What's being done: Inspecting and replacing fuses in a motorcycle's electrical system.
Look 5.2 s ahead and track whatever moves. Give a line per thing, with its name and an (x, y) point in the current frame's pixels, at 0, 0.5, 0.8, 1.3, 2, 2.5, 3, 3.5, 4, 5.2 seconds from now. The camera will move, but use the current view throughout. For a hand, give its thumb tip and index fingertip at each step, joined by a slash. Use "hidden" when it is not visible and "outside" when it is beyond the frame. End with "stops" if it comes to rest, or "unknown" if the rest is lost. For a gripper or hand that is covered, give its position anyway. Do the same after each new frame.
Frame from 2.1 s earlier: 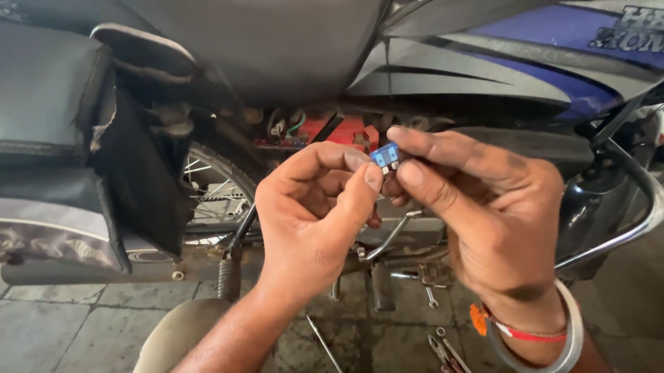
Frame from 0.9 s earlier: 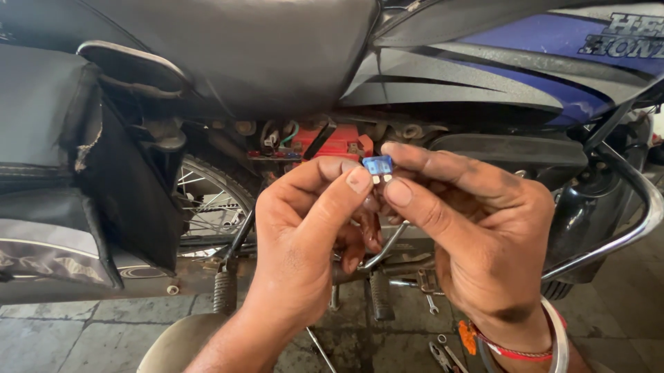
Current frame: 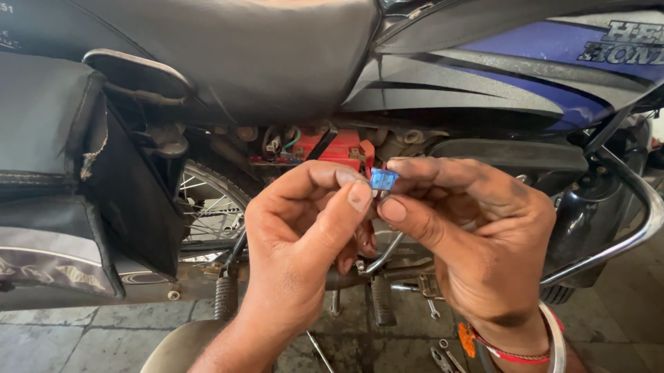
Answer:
blue blade fuse: (383, 180) (392, 200) (360, 204) (290, 164) hidden hidden hidden hidden hidden hidden
left hand: (355, 192)/(362, 190) (373, 210)/(365, 207) (295, 183)/(274, 182) (292, 184)/(281, 167) (295, 184)/(284, 168) (293, 183)/(284, 166) (293, 179)/(277, 170) (288, 178)/(278, 172) stops
right hand: (396, 205)/(406, 172) (403, 213)/(410, 185) (369, 207)/(375, 194) (300, 168)/(296, 157) (302, 167)/(298, 163) (301, 175)/(296, 168) (300, 177)/(295, 171) (299, 181)/(301, 177) (283, 177)/(283, 162) (283, 174)/(288, 165)

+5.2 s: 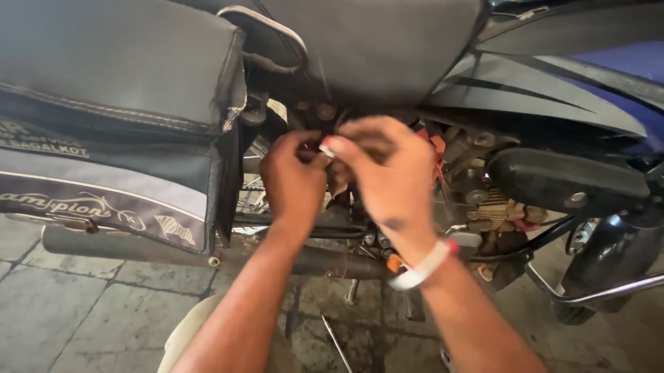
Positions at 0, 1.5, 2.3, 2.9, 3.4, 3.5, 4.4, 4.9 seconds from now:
red blade fuse: (328, 145) (547, 199) (522, 187) (521, 192) (513, 191) (507, 192) (363, 151) hidden
left hand: (328, 150)/(318, 139) (517, 216)/(510, 214) (497, 207)/(494, 208) (485, 205)/(485, 204) (487, 211)/(480, 206) (476, 207)/(473, 201) (356, 154)/(351, 155) (385, 155)/(375, 148)
right hand: (338, 143)/(343, 134) (577, 228)/(597, 196) (551, 219)/(569, 194) (558, 224)/(573, 190) (549, 218)/(559, 193) (585, 215)/(603, 181) (396, 145)/(401, 134) (420, 136)/(420, 128)

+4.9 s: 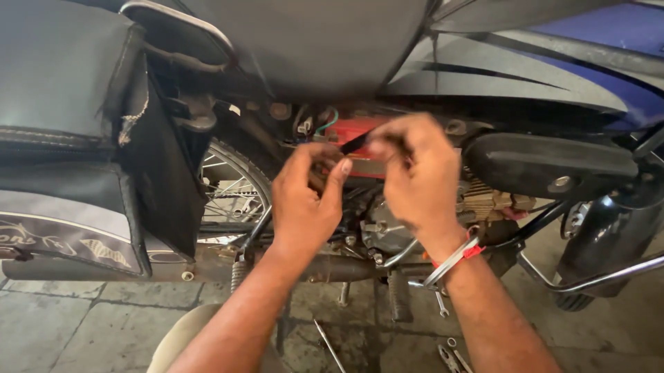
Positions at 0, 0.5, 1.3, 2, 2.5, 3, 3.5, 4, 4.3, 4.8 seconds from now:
blue blade fuse: (329, 147) (329, 147) (336, 140) (342, 133) (357, 139) (332, 142) (330, 142) hidden hidden hidden
left hand: (348, 163)/(336, 157) (397, 200)/(383, 179) (402, 203)/(384, 199) (403, 200)/(381, 177) (403, 197)/(385, 168) (408, 202)/(386, 197) (408, 205)/(387, 206) (406, 203)/(390, 204) (400, 197)/(384, 178) (404, 199)/(385, 176)
right hand: (382, 141)/(380, 132) (371, 128)/(360, 116) (336, 153)/(338, 144) (365, 135)/(355, 131) (386, 141)/(368, 145) (343, 140)/(348, 131) (342, 138)/(346, 131) (345, 144)/(343, 139) (339, 158)/(342, 154) (327, 163)/(334, 142)

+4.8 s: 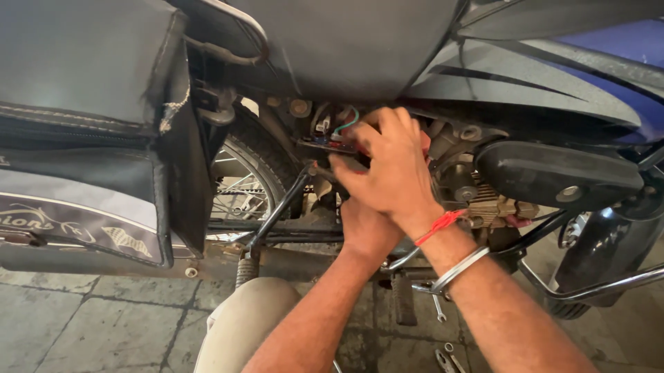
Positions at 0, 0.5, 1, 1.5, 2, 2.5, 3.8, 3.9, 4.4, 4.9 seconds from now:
red blade fuse: (335, 144) (344, 123) (353, 99) (418, 147) (409, 187) (405, 196) (453, 174) (454, 182) (450, 198) (435, 300)
left hand: (410, 200)/(392, 176) (415, 198)/(396, 176) (420, 207)/(401, 195) (326, 161)/(309, 132) (329, 156)/(314, 132) (321, 150)/(320, 135) (407, 194)/(410, 183) (406, 201)/(412, 191) (408, 213)/(415, 205) (374, 219)/(389, 196)
right hand: (338, 160)/(347, 139) (340, 152)/(347, 145) (365, 101)/(371, 99) (428, 146)/(430, 148) (418, 190)/(414, 182) (415, 199)/(406, 193) (474, 225)/(471, 202) (469, 228)/(472, 201) (464, 235)/(474, 209) (491, 216)/(489, 196)

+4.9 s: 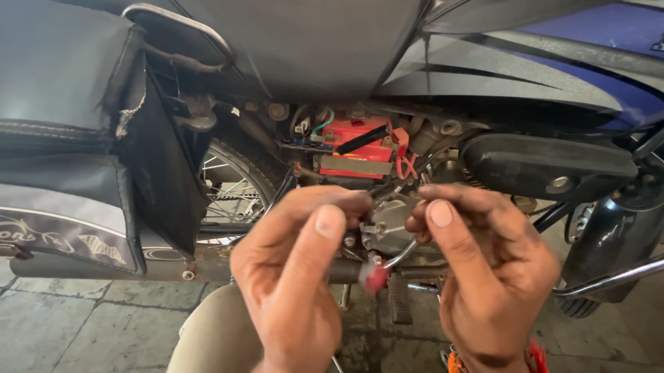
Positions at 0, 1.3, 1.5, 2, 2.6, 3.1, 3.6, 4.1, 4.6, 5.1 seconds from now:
blue blade fuse: (325, 147) (316, 150) (318, 177) (335, 196) (340, 194) (326, 191) hidden hidden hidden hidden
left hand: (337, 218)/(351, 199) (317, 182)/(296, 153) (318, 193)/(315, 184) (327, 217)/(329, 214) (328, 218)/(333, 210) (323, 200)/(320, 199) (255, 183)/(259, 185) stops
right hand: (445, 214)/(444, 197) (327, 153)/(332, 144) (333, 177)/(334, 170) (380, 192)/(365, 187) (383, 205)/(375, 189) (341, 196)/(337, 179) (300, 155)/(297, 148) (303, 157)/(299, 151) (304, 155)/(298, 149) (309, 156)/(300, 151)

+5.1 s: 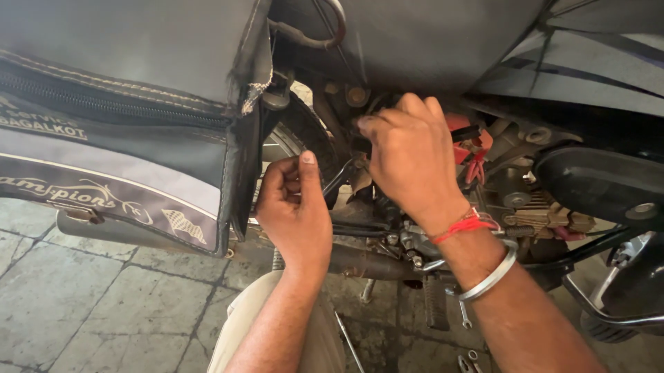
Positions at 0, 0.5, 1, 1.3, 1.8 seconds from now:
left hand: (307, 157)/(310, 165) (304, 157)/(308, 166) (305, 156)/(306, 165) (340, 169)/(329, 150) (360, 180)/(358, 142)
right hand: (372, 134)/(363, 126) (358, 152)/(362, 131) (354, 150)/(356, 133) (381, 212)/(382, 191) (461, 327)/(466, 319)

